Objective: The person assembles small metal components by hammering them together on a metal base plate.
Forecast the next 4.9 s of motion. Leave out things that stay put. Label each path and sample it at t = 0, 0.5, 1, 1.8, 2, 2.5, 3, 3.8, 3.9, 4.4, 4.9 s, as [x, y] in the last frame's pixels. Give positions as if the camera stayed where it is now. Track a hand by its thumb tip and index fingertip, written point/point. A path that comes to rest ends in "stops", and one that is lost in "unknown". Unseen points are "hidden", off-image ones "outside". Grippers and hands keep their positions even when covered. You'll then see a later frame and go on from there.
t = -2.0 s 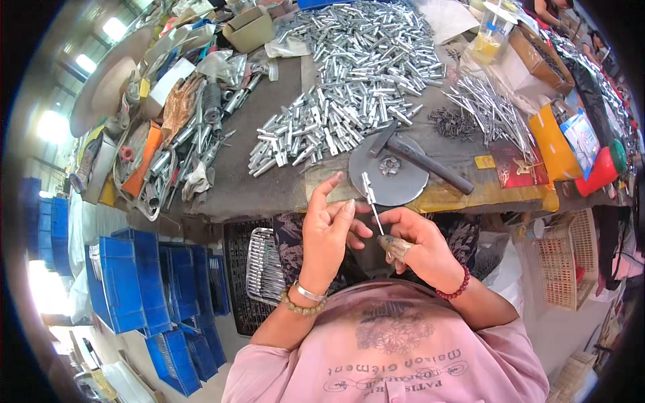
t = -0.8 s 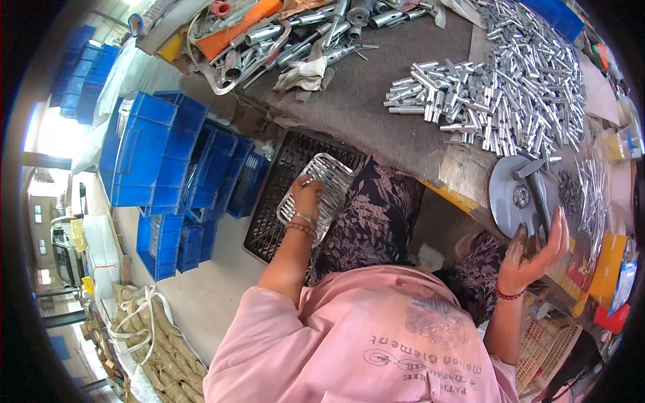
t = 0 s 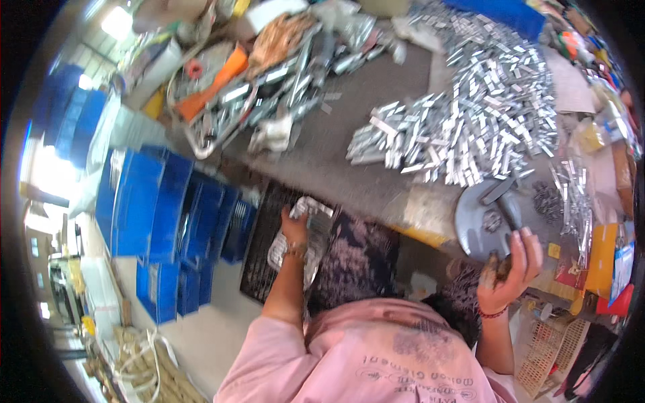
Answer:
plastic drink cup with straw: [600, 130] [600, 130] [600, 130] [600, 130] [600, 130] [600, 130] [600, 130] [597, 113] [596, 103] [541, 105] [558, 180]
slotted silver metal socket: hidden hidden [414, 176] [405, 180] [411, 182] [416, 183] [407, 180] [422, 187] [423, 187] hidden hidden
left hand: [305, 211]/[284, 204] [324, 155]/[330, 152] [423, 186]/[416, 174] [412, 188]/[408, 178] [416, 187]/[413, 179] [421, 191]/[416, 182] [415, 186]/[408, 179] [427, 193]/[423, 184] [425, 194]/[422, 186] [426, 193]/[422, 184] [421, 195]/[412, 171]
right hand: [495, 255]/[516, 233] [489, 246]/[507, 226] [477, 252]/[487, 231] [465, 263]/[481, 238] [459, 266]/[474, 237] [495, 269]/[513, 238] [577, 140]/[588, 145] [577, 117]/[589, 125] [569, 109]/[581, 109] [481, 163]/[503, 101] [495, 193]/[535, 119]

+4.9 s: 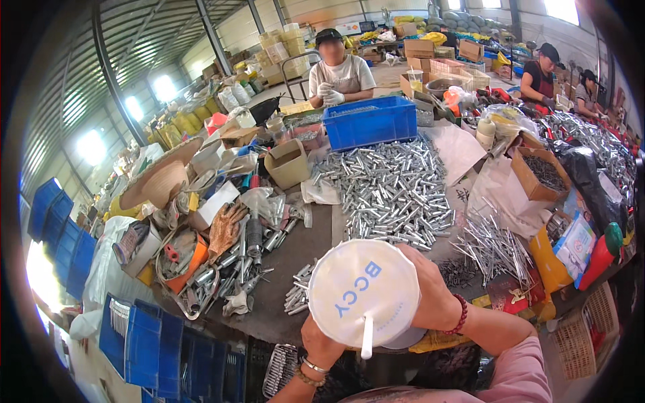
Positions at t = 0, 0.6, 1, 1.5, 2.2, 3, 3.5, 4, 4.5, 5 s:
plastic drink cup with straw: [365, 294] [391, 323] [406, 323] [419, 308] [419, 308] [401, 334] [362, 350] [373, 358] [474, 157] [500, 155]
left hand: [353, 318]/[341, 304] [350, 323]/[341, 310] [349, 321]/[343, 309] [349, 321]/[344, 309] [353, 316]/[346, 306] [331, 324]/[326, 313] [309, 327]/[301, 320] [319, 324]/[312, 319] [346, 315]/[341, 312] [348, 317]/[343, 313]
right hand: [375, 304]/[372, 252] [382, 311]/[386, 255] [385, 314]/[388, 261] [389, 303]/[397, 249] [387, 305]/[397, 250] [363, 311]/[366, 255] [337, 315]/[336, 257] [369, 334]/[362, 287] [459, 185]/[478, 164] [491, 174]/[503, 165]

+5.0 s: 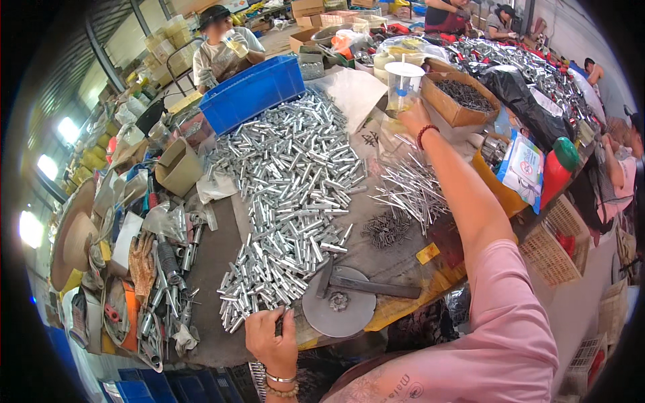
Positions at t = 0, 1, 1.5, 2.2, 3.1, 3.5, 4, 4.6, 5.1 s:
slotted silver metal socket: [282, 313] [281, 310] [279, 307] [285, 307] [324, 315] [329, 316] [325, 318] [329, 317] [331, 315]
thin metal rod: hidden hidden hidden [386, 199] [347, 310] [347, 312] [357, 305] [355, 306] [344, 312]
left hand: [289, 314]/[281, 313] [287, 311]/[280, 310] [284, 308]/[278, 307] [289, 311]/[284, 307] [324, 321]/[320, 312] [328, 321]/[325, 314] stops
right hand: [397, 110]/[409, 98] [410, 156]/[402, 155] [418, 165]/[403, 158] [411, 213]/[403, 203] [374, 307]/[370, 307] [370, 310]/[362, 308] [422, 242]/[416, 232] [392, 257]/[381, 247] [351, 311]/[322, 297]

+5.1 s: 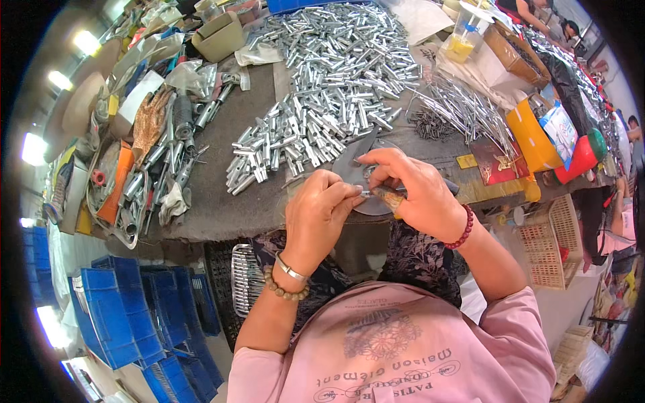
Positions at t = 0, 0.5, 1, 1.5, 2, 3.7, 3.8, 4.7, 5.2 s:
hammer with dark handle: [369, 144] [369, 144] [369, 144] [401, 163] [395, 180] [397, 169] stops
slotted silver metal socket: [359, 194] [358, 195] [357, 196] [356, 196] [355, 193] [240, 294] [242, 288] hidden hidden
thin metal rod: [375, 194] [380, 194] [385, 193] [389, 193] [383, 191] [247, 286] [249, 281] hidden hidden
left hand: [355, 199]/[353, 191] [355, 199]/[350, 192] [353, 199]/[350, 191] [351, 200]/[352, 188] [349, 201]/[349, 190] [244, 286]/[234, 285] [249, 282]/[238, 282] [205, 265]/[208, 266] [240, 185]/[229, 173]
right hand: [385, 192]/[365, 160] [363, 203]/[350, 184] [371, 198]/[346, 169] [419, 190]/[409, 152] [428, 202]/[406, 171] [390, 196]/[395, 165] [391, 197]/[397, 165] [389, 211]/[390, 181] [392, 225]/[382, 197]

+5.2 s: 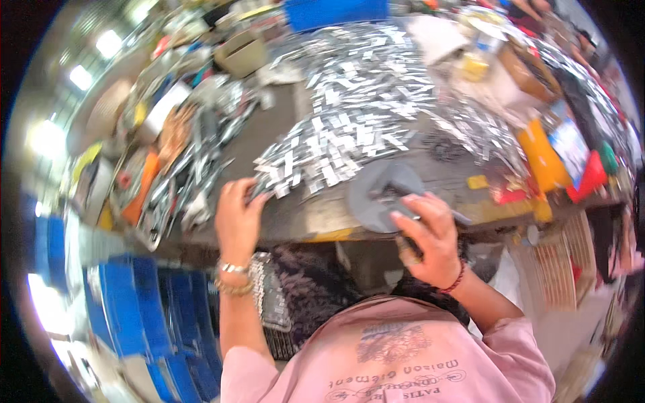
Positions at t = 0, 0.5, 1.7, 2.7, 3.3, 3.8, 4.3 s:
slotted silver metal socket: hidden [255, 197] [361, 212] [366, 215] [365, 216] [369, 216] [371, 213]
thin metal rod: hidden [440, 119] [393, 213] [387, 213] [396, 212] [397, 213] [402, 211]
left hand: [264, 196]/[254, 184] [256, 204]/[253, 192] [360, 217]/[359, 207] [362, 221]/[362, 212] [360, 222]/[361, 213] [364, 221]/[364, 212] [366, 220]/[366, 210]
right hand: [405, 242]/[396, 216] [452, 132]/[449, 119] [416, 224]/[416, 218] [412, 222]/[408, 217] [464, 176]/[461, 166] [464, 170]/[465, 162] [435, 187]/[427, 176]

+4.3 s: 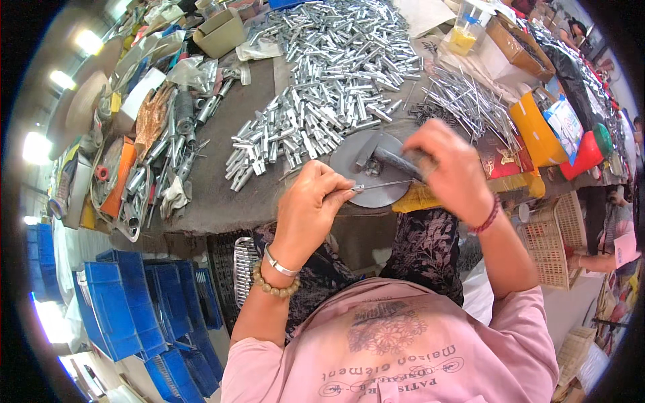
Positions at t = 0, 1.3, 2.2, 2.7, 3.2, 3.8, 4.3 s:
slotted silver metal socket: [354, 188] [356, 185] [355, 192] [352, 197] [245, 228] [246, 262] hidden
thin metal rod: [387, 184] [388, 182] [382, 199] [371, 230] [278, 252] hidden hidden
left hand: [349, 196]/[348, 185] [347, 193]/[347, 183] [347, 198]/[349, 182] [350, 213]/[323, 179] [254, 239]/[233, 227] [253, 259]/[242, 259] [203, 253]/[206, 255]
right hand: [422, 158]/[413, 147] [422, 186]/[411, 153] [408, 215]/[405, 202] [381, 252]/[366, 237] [401, 211]/[384, 185] [403, 209]/[385, 186] [393, 220]/[375, 202]

